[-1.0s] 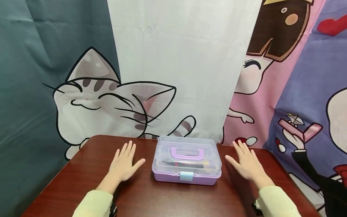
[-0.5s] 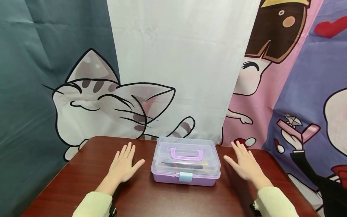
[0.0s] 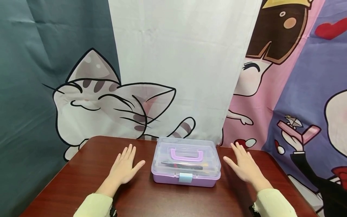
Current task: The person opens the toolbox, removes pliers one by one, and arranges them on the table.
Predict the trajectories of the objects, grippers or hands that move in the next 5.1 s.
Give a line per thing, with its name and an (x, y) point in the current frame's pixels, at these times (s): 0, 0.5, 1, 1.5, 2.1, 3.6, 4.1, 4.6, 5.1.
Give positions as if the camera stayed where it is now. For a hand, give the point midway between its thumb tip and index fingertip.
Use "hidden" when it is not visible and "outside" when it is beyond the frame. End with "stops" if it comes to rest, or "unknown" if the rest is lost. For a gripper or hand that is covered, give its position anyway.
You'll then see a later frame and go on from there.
right hand: (228, 151) (228, 151) (227, 151) (227, 150) (225, 150) (218, 150) (217, 151) (215, 152) (214, 153)

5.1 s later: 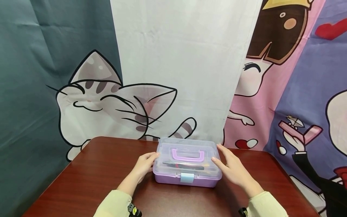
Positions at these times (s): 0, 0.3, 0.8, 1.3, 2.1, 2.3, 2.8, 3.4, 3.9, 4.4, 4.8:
right hand: (215, 153) (213, 153) (212, 154) (209, 155) (202, 160) (200, 164) (197, 171) (196, 175) (195, 178) (195, 179) (196, 181)

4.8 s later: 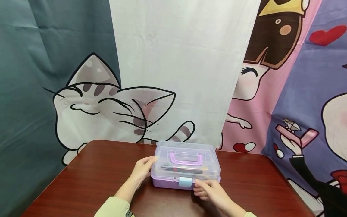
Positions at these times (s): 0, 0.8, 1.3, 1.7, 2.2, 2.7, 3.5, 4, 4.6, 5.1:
right hand: (195, 185) (193, 186) (190, 186) (188, 185) (188, 185) (190, 182) (190, 185) (189, 188) stops

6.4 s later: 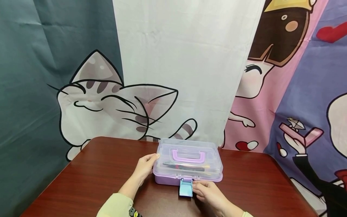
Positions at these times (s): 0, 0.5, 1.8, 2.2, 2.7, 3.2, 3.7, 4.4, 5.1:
left hand: (158, 156) (158, 156) (158, 156) (157, 154) (158, 155) (160, 163) (160, 165) (159, 166) (160, 160)
right hand: (192, 186) (193, 187) (202, 169) (207, 164) (212, 160) (213, 163) (214, 166) (212, 171) (214, 167)

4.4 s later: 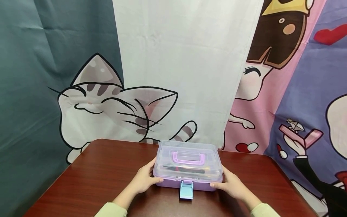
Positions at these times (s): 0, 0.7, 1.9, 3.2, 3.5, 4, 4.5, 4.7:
left hand: (159, 168) (160, 162) (160, 153) (162, 144) (161, 143) stops
right hand: (212, 173) (214, 168) (218, 159) (218, 149) (218, 149) stops

